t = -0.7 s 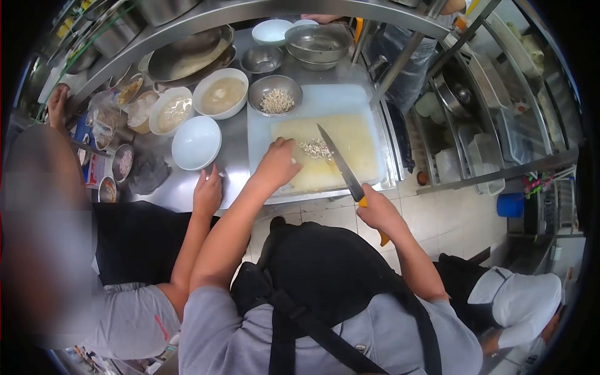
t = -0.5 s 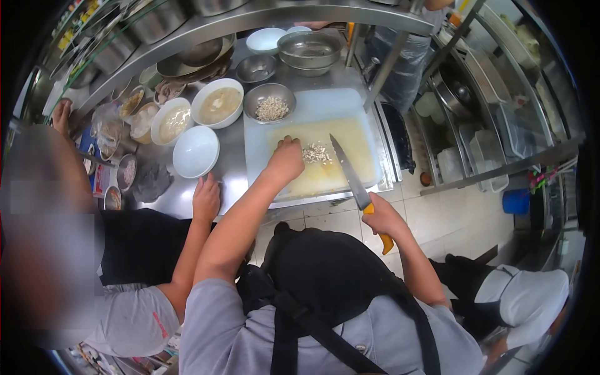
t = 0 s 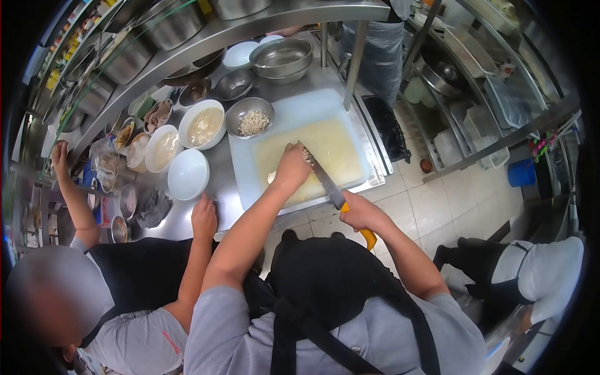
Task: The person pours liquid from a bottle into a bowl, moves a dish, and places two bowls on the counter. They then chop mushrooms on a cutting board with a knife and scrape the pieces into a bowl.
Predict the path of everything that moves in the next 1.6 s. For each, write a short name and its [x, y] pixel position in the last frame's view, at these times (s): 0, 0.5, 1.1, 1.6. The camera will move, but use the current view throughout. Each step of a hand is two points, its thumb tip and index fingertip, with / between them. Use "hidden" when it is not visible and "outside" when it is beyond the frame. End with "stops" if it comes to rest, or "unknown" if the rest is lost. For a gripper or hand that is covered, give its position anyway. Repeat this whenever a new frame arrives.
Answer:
yellow-handled knife: [337, 197] [311, 173] [291, 148] [293, 146]
small pile of chopped mushrooms: [307, 157] [273, 127] [259, 115] [259, 117]
left hand: [308, 163]/[305, 149] [276, 132]/[271, 120] [247, 115]/[250, 114] [247, 117]/[248, 114]
right hand: [344, 215]/[341, 203] [316, 188]/[314, 177] [295, 153]/[292, 145] [297, 153]/[296, 143]

